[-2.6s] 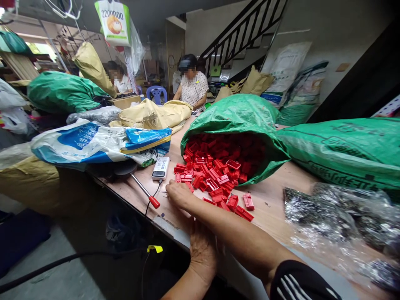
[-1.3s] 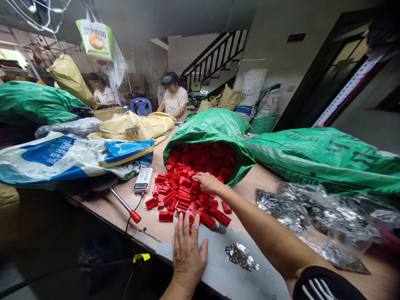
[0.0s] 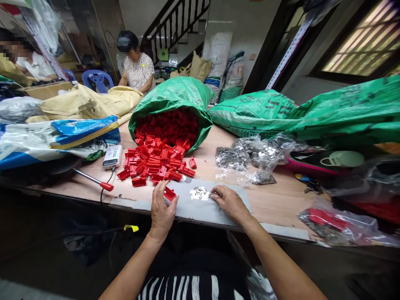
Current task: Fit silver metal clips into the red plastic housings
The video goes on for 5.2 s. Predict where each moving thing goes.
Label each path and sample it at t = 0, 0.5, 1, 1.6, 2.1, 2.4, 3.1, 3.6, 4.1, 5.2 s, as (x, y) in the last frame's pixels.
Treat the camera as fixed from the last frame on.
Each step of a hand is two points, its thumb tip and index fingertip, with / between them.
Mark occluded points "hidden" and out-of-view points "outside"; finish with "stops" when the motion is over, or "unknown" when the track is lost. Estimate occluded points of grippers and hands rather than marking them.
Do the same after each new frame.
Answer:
red plastic housing: (169, 194) (182, 211) (182, 215) (179, 201) (179, 203) stops
left hand: (174, 193)/(168, 180) (190, 215)/(179, 197) (189, 218)/(185, 208) (184, 205)/(183, 196) stops
right hand: (214, 194)/(211, 194) (213, 195)/(212, 197) (238, 182)/(236, 185) (225, 169)/(222, 167) (232, 170)/(230, 164) (237, 169)/(233, 164) (227, 174)/(229, 163) (223, 172)/(225, 162) (227, 170)/(225, 166) (231, 170)/(228, 165)

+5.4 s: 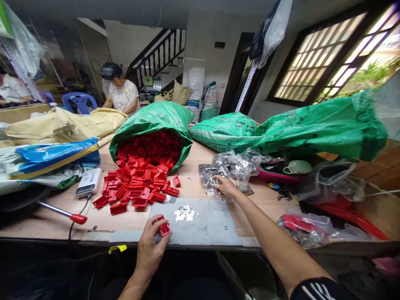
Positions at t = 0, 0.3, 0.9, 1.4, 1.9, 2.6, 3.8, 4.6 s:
handful of silver metal clips: hidden hidden (223, 175) (223, 193) (205, 213) stops
right hand: (214, 185)/(211, 180) (213, 183)/(211, 180) (217, 175)/(218, 172) (219, 197)/(217, 191) (205, 217)/(201, 207) (237, 247)/(235, 251) (222, 230)/(213, 220) (216, 197)/(213, 186)

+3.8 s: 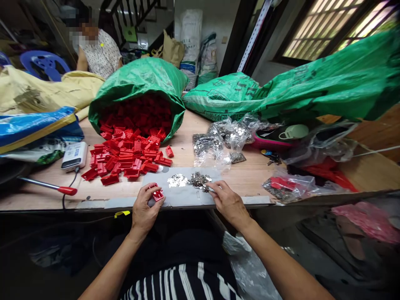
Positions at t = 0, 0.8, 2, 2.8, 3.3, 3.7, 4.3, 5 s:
red plastic housing: (157, 194) (158, 195) (158, 194) (156, 197) (160, 201) (161, 201) (160, 204) (161, 206)
handful of silver metal clips: (200, 181) (200, 181) (200, 181) (198, 182) (193, 181) (191, 179) (187, 178) (199, 178)
left hand: (162, 196)/(160, 187) (162, 197)/(161, 188) (162, 196)/(161, 187) (163, 200)/(161, 191) (167, 204)/(165, 196) (167, 205)/(165, 196) (167, 207)/(163, 198) (168, 211)/(162, 200)
right hand: (214, 192)/(206, 185) (210, 164)/(208, 154) (208, 160)/(204, 158) (199, 177)/(194, 174) (191, 175)/(191, 177) (189, 174)/(187, 174) (187, 177)/(185, 174) (243, 172)/(238, 168)

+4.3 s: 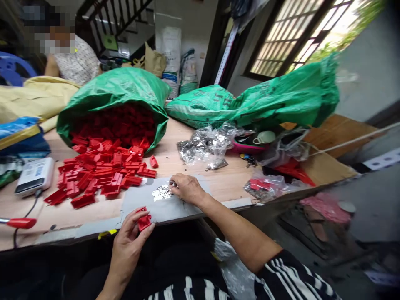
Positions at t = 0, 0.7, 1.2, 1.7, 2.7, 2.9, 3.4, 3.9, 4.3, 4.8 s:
red plastic housing: (144, 221) (145, 224) (147, 222) (146, 223) (147, 223) (148, 223) (148, 223) (147, 223) (148, 222) (152, 212)
handful of silver metal clips: (173, 187) (184, 186) stops
left hand: (152, 224)/(147, 214) (153, 228)/(147, 215) (154, 227)/(149, 216) (153, 226)/(150, 215) (155, 228)/(151, 214) (155, 228)/(152, 215) (156, 228)/(152, 214) (155, 228)/(151, 214) (157, 227)/(152, 212) (162, 219)/(152, 200)
right hand: (173, 187)/(171, 184) (225, 177)/(220, 173) (282, 185)/(277, 187) (272, 171)/(273, 174) (190, 197)/(185, 197) (191, 192)/(185, 192) (186, 200)/(185, 200) (180, 202)/(175, 198) (178, 201)/(177, 200) (176, 197)/(177, 200)

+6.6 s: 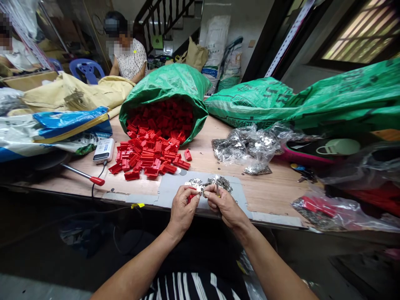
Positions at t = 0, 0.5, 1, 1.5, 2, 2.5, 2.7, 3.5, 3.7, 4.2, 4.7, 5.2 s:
red plastic housing: (192, 197) (188, 197) (197, 213) (190, 205) (184, 201) (183, 206) (184, 207) (185, 210) (185, 210) (189, 216) (188, 220) (180, 210)
thin metal pick tool: hidden hidden hidden (216, 201) (211, 208) (214, 207) (209, 211) (204, 211) (208, 206) (209, 210) (206, 208) (205, 198)
silver metal clip: (202, 191) (206, 198) (203, 205) (203, 202) (194, 204) (196, 203) (194, 205) (191, 207) (190, 208) hidden hidden hidden
left hand: (200, 195)/(202, 196) (198, 193)/(198, 196) (206, 206)/(206, 210) (191, 200)/(197, 193) (189, 203)/(185, 186) (193, 212)/(182, 199) (193, 214)/(184, 201) (192, 215)/(189, 200) (192, 215)/(188, 201) (194, 222)/(194, 207) (195, 227)/(193, 213) (184, 216)/(178, 206)
right hand: (204, 192)/(207, 192) (213, 202)/(206, 201) (205, 206)/(201, 203) (206, 201)/(205, 199) (198, 206)/(194, 205) (202, 204)/(200, 204) (200, 206)/(197, 206) (196, 208)/(190, 209) (200, 204)/(194, 205) (193, 211)/(202, 210) (196, 217)/(200, 212) (192, 205)/(194, 203)

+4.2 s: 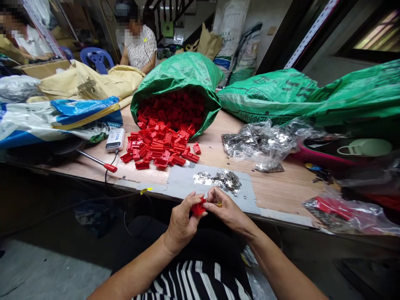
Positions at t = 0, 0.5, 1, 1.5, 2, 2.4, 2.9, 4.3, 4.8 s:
red plastic housing: (199, 208) (197, 211) (189, 201) (183, 194) (185, 191) (186, 192) (188, 192) (184, 189) (184, 189)
thin metal pick tool: (218, 203) (216, 201) (215, 191) hidden hidden hidden hidden hidden hidden
silver metal clip: hidden hidden hidden (199, 178) (200, 178) (193, 192) (193, 199) (189, 192) (190, 192)
left hand: (204, 213)/(204, 199) (203, 218)/(203, 205) (194, 206)/(188, 197) (189, 197)/(184, 185) (188, 193)/(183, 179) (187, 191)/(185, 177) (191, 196)/(190, 181) (187, 195)/(192, 182) (187, 195)/(192, 181)
right hand: (203, 203)/(211, 203) (206, 208)/(209, 204) (202, 197)/(203, 196) (202, 179)/(202, 180) (203, 180)/(202, 180) (196, 192)/(193, 194) (194, 201)/(195, 200) (195, 195)/(190, 193) (195, 194)/(191, 194)

